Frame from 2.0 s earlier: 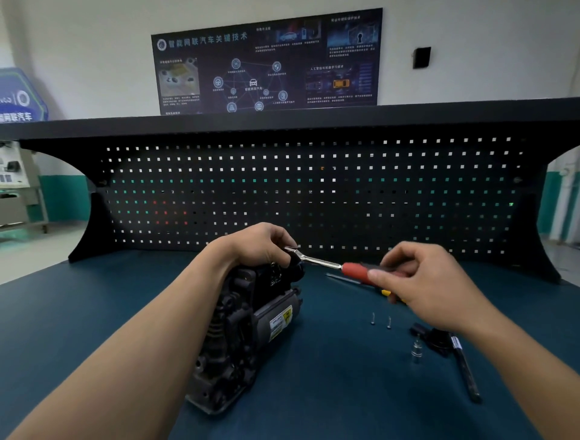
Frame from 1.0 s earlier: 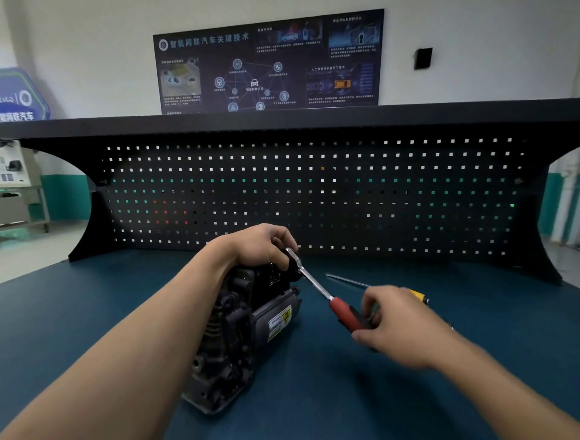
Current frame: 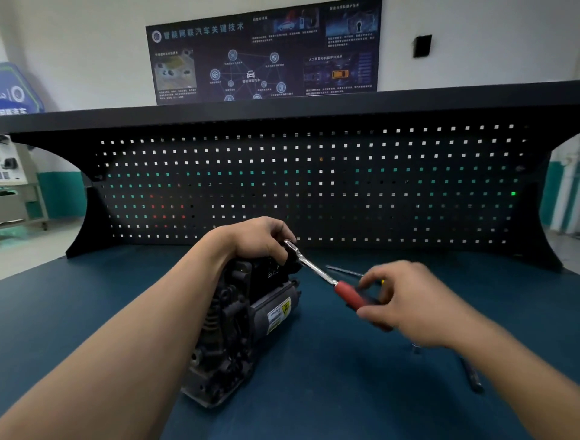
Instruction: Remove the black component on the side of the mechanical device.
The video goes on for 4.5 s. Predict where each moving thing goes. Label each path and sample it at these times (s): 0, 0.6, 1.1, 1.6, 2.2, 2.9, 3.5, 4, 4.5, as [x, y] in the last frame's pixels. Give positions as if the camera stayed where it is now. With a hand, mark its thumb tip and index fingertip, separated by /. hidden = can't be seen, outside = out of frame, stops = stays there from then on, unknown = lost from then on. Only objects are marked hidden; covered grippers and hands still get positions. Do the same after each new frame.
red-handled ratchet wrench: [343, 289] [327, 311] [349, 269] [345, 224] [354, 255] [332, 340] [347, 279] [355, 290] [335, 339]
left hand: [281, 261]/[293, 246] [287, 253]/[293, 248] [284, 254]/[288, 245] [289, 262]/[294, 248] [297, 268]/[306, 254] [295, 269]/[309, 256] [295, 276]/[302, 257] [297, 275]/[307, 257] [294, 276]/[310, 258]
right hand: [355, 313]/[358, 294] [329, 332]/[339, 330] [363, 281]/[365, 257] [362, 204]/[374, 178] [363, 262]/[370, 240] [325, 369]/[352, 355] [344, 283]/[355, 202] [347, 306]/[368, 257] [326, 370]/[337, 342]

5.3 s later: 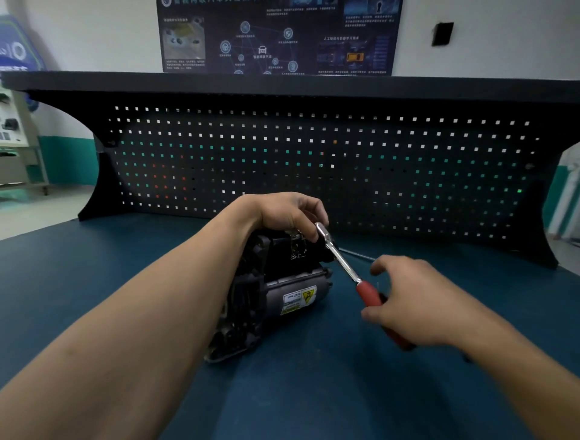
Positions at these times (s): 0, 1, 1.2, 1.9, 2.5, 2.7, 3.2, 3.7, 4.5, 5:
red-handled ratchet wrench: [365, 289] [338, 166] [331, 163] [346, 171] [351, 172] [350, 172] [364, 183] [378, 274] [361, 296] [376, 252]
left hand: [310, 238]/[321, 226] [310, 247]/[321, 235] [313, 247]/[327, 235] [310, 245]/[318, 234] [317, 246]/[321, 232] [316, 245]/[321, 231] [318, 246]/[325, 235] [312, 242]/[323, 232] [307, 246]/[322, 232] [307, 250]/[322, 235]
right hand: [359, 303]/[374, 274] [321, 144]/[334, 134] [310, 136]/[325, 130] [342, 131]/[349, 135] [344, 132]/[355, 136] [345, 131]/[355, 134] [368, 137]/[380, 153] [392, 289]/[399, 284] [356, 336]/[359, 267] [394, 286]/[358, 212]

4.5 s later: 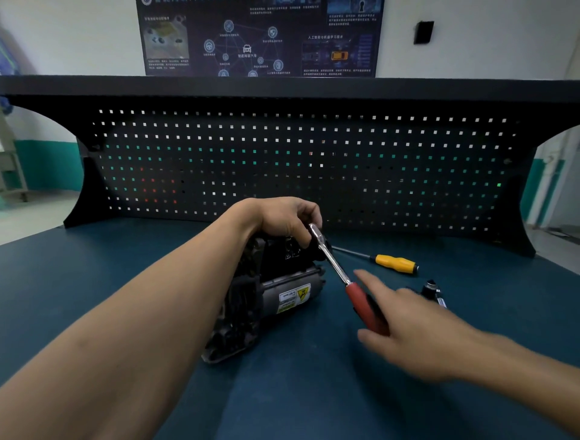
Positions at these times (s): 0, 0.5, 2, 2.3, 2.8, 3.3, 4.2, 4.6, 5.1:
red-handled ratchet wrench: [354, 291] [367, 248] [351, 290] [360, 296] [367, 316] [340, 303] [440, 341] [522, 358] [514, 364]
black compressor device with yellow label: [263, 285] [262, 286] [261, 288] [258, 288] [259, 298] [257, 283] [248, 276] stops
metal socket extension bar: [441, 304] [441, 304] [441, 304] [441, 304] [441, 304] [441, 304] [441, 304] [441, 304] [468, 320]
small metal bit socket: hidden hidden [304, 232] [300, 242] [304, 263] [295, 246] [375, 266] hidden hidden
left hand: [300, 245]/[315, 231] [300, 249]/[314, 234] [296, 255]/[305, 230] [315, 228]/[310, 241] [305, 252]/[288, 233] [289, 252]/[281, 236] [385, 267]/[382, 270] [442, 332]/[429, 344] [451, 337]/[438, 332]
right hand: [350, 329]/[352, 264] [385, 280]/[348, 211] [352, 319]/[348, 296] [364, 321]/[365, 305] [369, 339]/[366, 335] [334, 307]/[324, 303] [394, 284]/[387, 251] [498, 294]/[493, 274] [493, 317]/[488, 311]

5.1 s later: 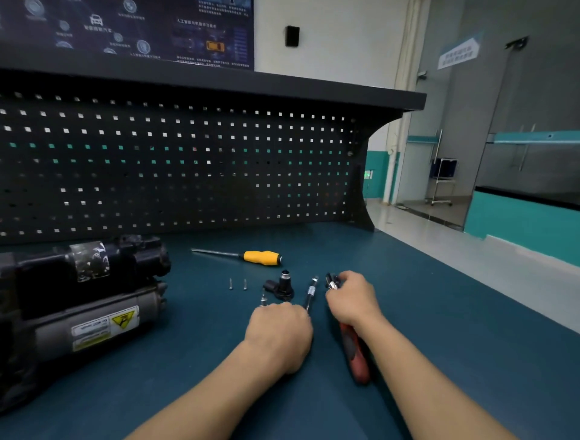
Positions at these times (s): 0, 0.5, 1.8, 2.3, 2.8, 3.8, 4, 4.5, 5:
red-handled ratchet wrench: [347, 331] [346, 330] [346, 330] [346, 330] [339, 343] [302, 345] [303, 344] [288, 357] [266, 342]
metal socket extension bar: [307, 304] [278, 278] [237, 307] [233, 311] [209, 323] [195, 312] [191, 311] [183, 311] [178, 263]
left hand: [301, 321]/[293, 318] [269, 284]/[262, 311] [222, 295]/[231, 346] [225, 308]/[227, 344] [202, 326]/[191, 333] [189, 315]/[175, 330] [189, 312]/[172, 332] [190, 304]/[166, 324] [111, 241]/[90, 223]
right hand: [335, 293]/[332, 288] [323, 267]/[322, 279] [235, 279]/[239, 308] [255, 263]/[241, 302] [313, 307]/[322, 316] [265, 277]/[255, 263] [266, 277]/[253, 268] [252, 285]/[236, 274] [238, 239]/[244, 258]

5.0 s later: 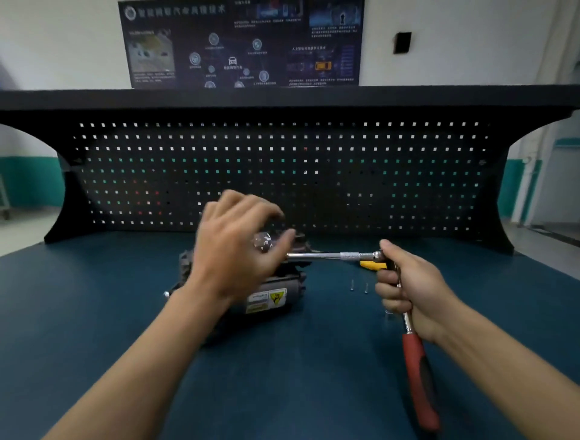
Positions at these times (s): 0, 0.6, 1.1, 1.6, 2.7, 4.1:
red-handled ratchet wrench: [411, 342] [374, 313] [367, 315] [373, 312] [380, 301] [386, 271]
black compressor device with yellow label: [240, 290] [233, 271] [235, 272] stops
metal socket extension bar: [331, 256] [311, 238] [307, 241] [306, 241] [310, 238] [308, 234]
small metal bit socket: hidden [265, 235] [260, 238] [259, 240] [256, 237] [253, 235]
left hand: [292, 231]/[277, 216] [244, 247]/[235, 231] [244, 247]/[235, 231] [243, 246]/[236, 232] [257, 240]/[253, 226] [260, 240]/[252, 226]
right hand: [378, 242]/[383, 260] [347, 232]/[352, 247] [342, 234]/[347, 250] [341, 231]/[349, 248] [352, 223]/[335, 236] [359, 249]/[349, 215]

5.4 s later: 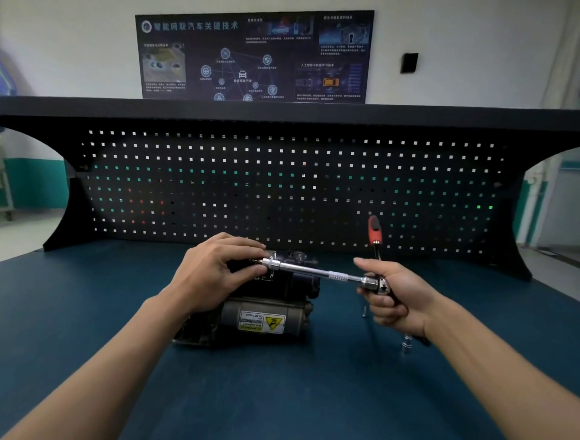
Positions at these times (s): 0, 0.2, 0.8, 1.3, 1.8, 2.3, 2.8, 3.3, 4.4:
red-handled ratchet wrench: [376, 240] [390, 218] [414, 322] [413, 294] [394, 204] [379, 229] [412, 258] [400, 338] [376, 245]
right hand: [352, 262]/[364, 296] [350, 264]/[371, 291] [348, 284]/[348, 273] [354, 256]/[349, 266] [360, 235]/[348, 274] [353, 249]/[356, 273] [344, 282]/[345, 274] [347, 276]/[347, 255] [354, 250]/[372, 276]

